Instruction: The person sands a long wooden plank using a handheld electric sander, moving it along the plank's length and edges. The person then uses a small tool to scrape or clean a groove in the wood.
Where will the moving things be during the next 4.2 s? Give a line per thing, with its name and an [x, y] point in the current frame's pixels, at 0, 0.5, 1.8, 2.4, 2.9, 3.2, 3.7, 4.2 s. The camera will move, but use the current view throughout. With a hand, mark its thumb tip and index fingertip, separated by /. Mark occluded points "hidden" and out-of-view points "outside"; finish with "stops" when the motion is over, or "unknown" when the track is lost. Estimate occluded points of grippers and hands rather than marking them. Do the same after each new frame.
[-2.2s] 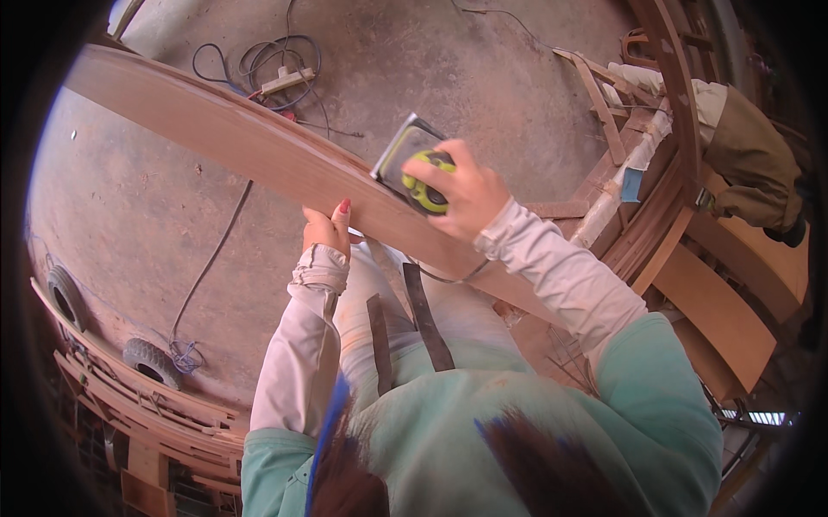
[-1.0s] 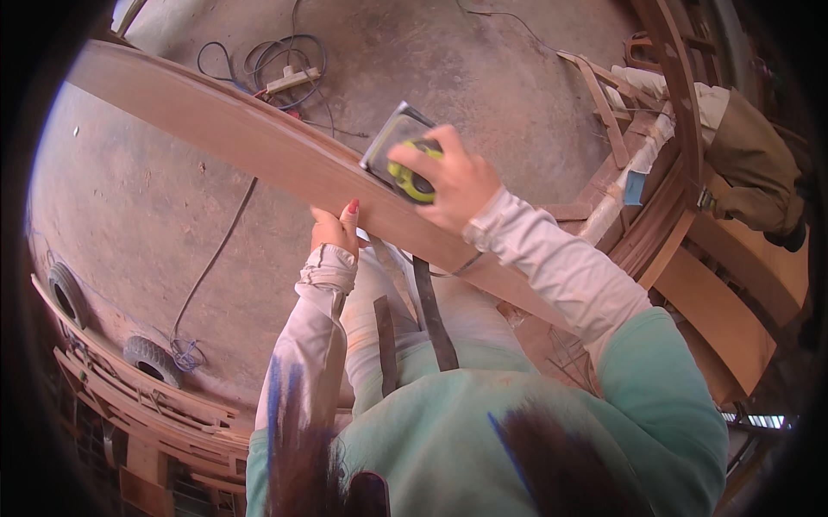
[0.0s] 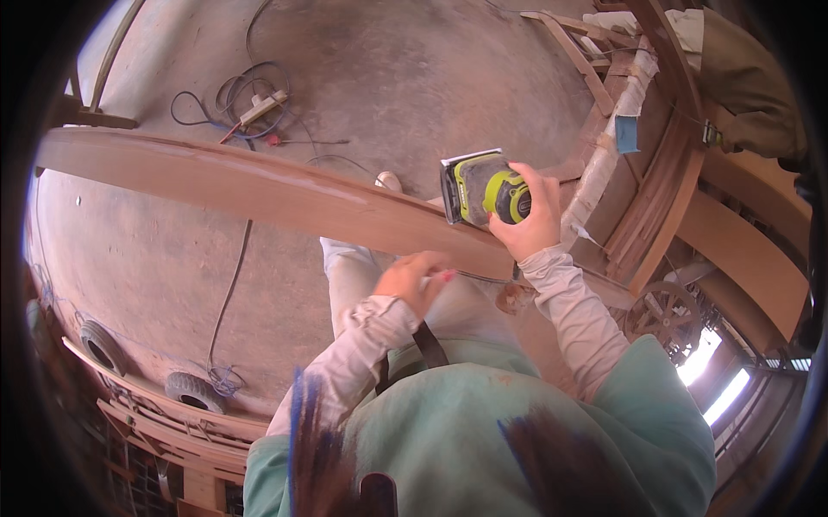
green and grey electric sander: [484, 190] [486, 185] [226, 104] [213, 121] [172, 118] [186, 121] [150, 113] [204, 123]
left hand: [445, 276]/[442, 261] [515, 294]/[507, 265] [236, 294]/[240, 284] [216, 140]/[239, 175] [174, 133]/[197, 153] [191, 137]/[213, 160] [151, 129]/[181, 143] [217, 146]/[228, 171]
right hand: [498, 213]/[514, 169] [505, 209]/[526, 166] [257, 135]/[215, 92] [219, 161]/[191, 136] [173, 145]/[153, 129] [195, 148]/[165, 131] [147, 137]/[126, 124] [212, 154]/[182, 131]

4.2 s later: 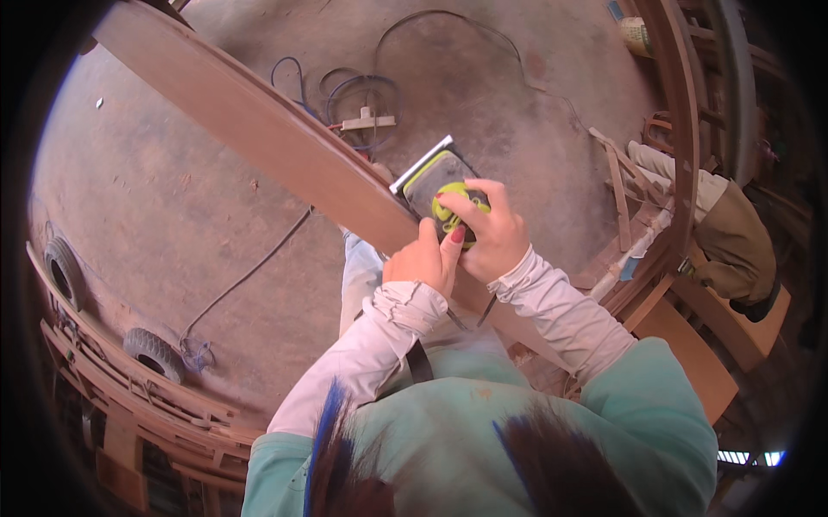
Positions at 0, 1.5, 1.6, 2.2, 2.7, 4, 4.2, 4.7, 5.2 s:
green and grey electric sander: [442, 193] [389, 143] [378, 134] [444, 196] [458, 208] [523, 244] [514, 208] [439, 163] [342, 102]
left hand: [458, 230]/[432, 238] [398, 183]/[386, 200] [380, 168]/[374, 188] [452, 242]/[433, 246] [463, 248]/[441, 251] [482, 309]/[464, 305] [443, 289]/[427, 285] [410, 238]/[395, 232] [339, 127]/[344, 173]
right hand: [451, 234]/[441, 201] [396, 182]/[378, 147] [383, 170]/[364, 134] [453, 239]/[441, 207] [461, 255]/[454, 224] [531, 279]/[535, 236] [524, 245]/[537, 203] [450, 209]/[448, 156] [344, 148]/[324, 104]

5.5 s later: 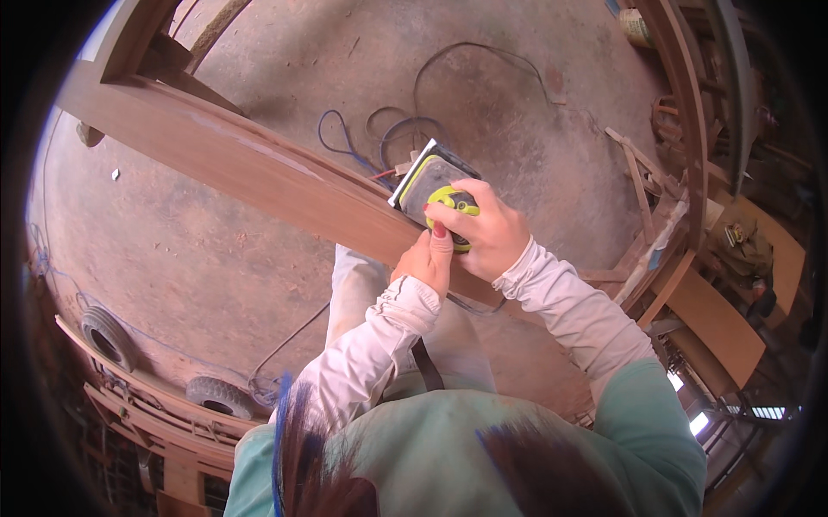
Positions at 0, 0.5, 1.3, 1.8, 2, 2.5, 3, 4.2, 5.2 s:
green and grey electric sander: [437, 194] [443, 198] [435, 149] [495, 170] [484, 185] [445, 166] [431, 183] [314, 132] [384, 167]
left hand: [436, 222]/[441, 240] [442, 233]/[442, 245] [473, 256]/[460, 236] [520, 261]/[491, 242] [500, 247]/[473, 236] [426, 146]/[393, 135] [402, 166]/[379, 146] [263, 122]/[258, 111] [336, 146]/[322, 133]
right hand: [445, 242]/[430, 213] [445, 244]/[434, 217] [455, 184]/[480, 127] [514, 194]/[550, 170] [509, 230]/[536, 167] [460, 195]/[473, 146] [441, 218]/[463, 172] [332, 177]/[342, 124] [392, 206]/[408, 156]

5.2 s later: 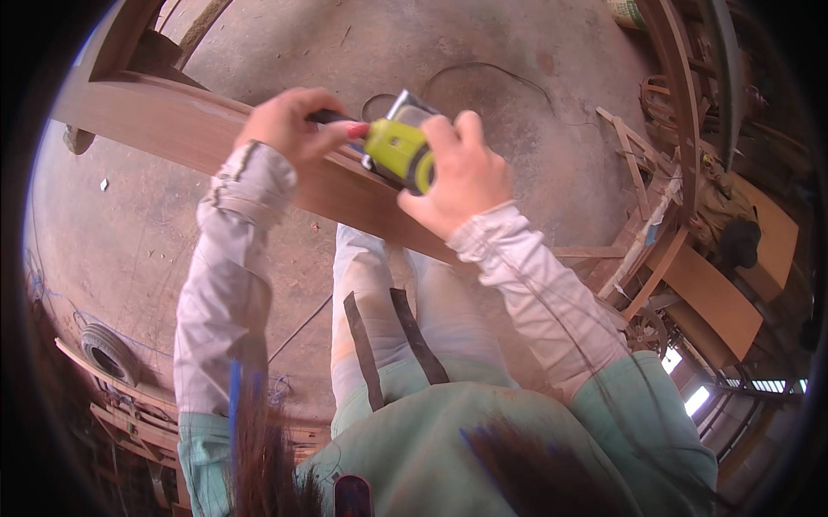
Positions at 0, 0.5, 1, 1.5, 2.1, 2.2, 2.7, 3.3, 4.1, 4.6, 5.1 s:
green and grey electric sander: [402, 147] [329, 108] [459, 174] [557, 245] [560, 234] [544, 215] [473, 179] [409, 143] [438, 165] [461, 179] [489, 197]
left hand: [350, 128]/[332, 115] [271, 96]/[263, 91] [417, 165]/[392, 151] [541, 281]/[528, 254] [538, 270]/[535, 227] [518, 243]/[526, 201] [440, 189]/[465, 153] [333, 148]/[373, 97] [379, 172]/[408, 125] [409, 189]/[434, 140] [445, 203]/[468, 162]
right hand: [412, 188]/[429, 136] [346, 157]/[360, 98] [458, 220]/[475, 175] [549, 285]/[567, 250] [553, 261]/[578, 229] [544, 240]/[565, 206] [478, 210]/[498, 168] [411, 147]/[426, 132] [438, 177]/[455, 154] [464, 192]/[483, 172] [492, 209]/[507, 190]

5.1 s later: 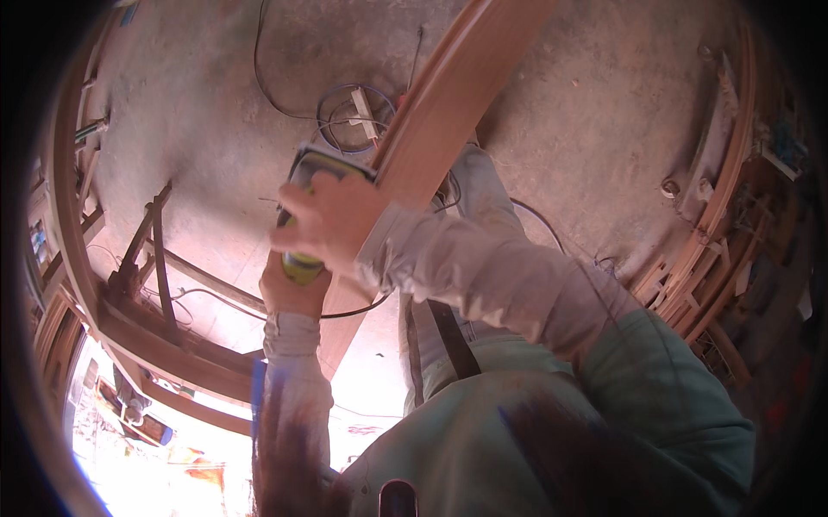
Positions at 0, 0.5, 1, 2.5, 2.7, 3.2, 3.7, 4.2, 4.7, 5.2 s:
green and grey electric sander: [320, 206] [327, 163] [323, 180] outside outside outside outside outside outside outside
left hand: [330, 263]/[294, 234] [337, 224]/[302, 195] [334, 238]/[300, 208] [454, 83]/[386, 41] [471, 28]/outside [455, 12]/outside [474, 39]/[412, 19] outside outside outside
right hand: [314, 248]/[288, 246] [337, 203]/[291, 189] [321, 217]/[286, 210] [461, 25]/outside outside outside outside outside outside outside

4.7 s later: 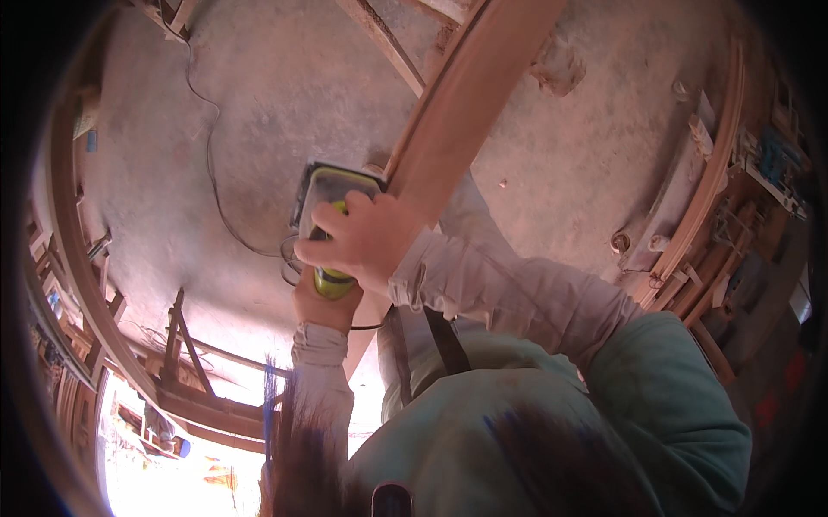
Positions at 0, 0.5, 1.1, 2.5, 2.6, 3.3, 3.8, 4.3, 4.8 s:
green and grey electric sander: [335, 224] [341, 202] [333, 214] [317, 238] [317, 241] [327, 231] [326, 232] [295, 302] [346, 333]
left hand: [364, 277]/[331, 249] [364, 260]/[334, 234] [345, 279]/[312, 245] [324, 289]/[297, 264] [321, 289]/[293, 265] [319, 276]/[289, 255] [298, 274]/[287, 256] [296, 316]/[262, 299] [385, 349]/[334, 326]
right hand: [337, 254]/[313, 254] [341, 231]/[315, 229] [324, 251]/[301, 240] [306, 281]/[289, 268] [305, 282]/[289, 269] [307, 272]/[295, 262] [312, 277]/[299, 265] [307, 364]/[264, 352] [387, 381]/[347, 335]

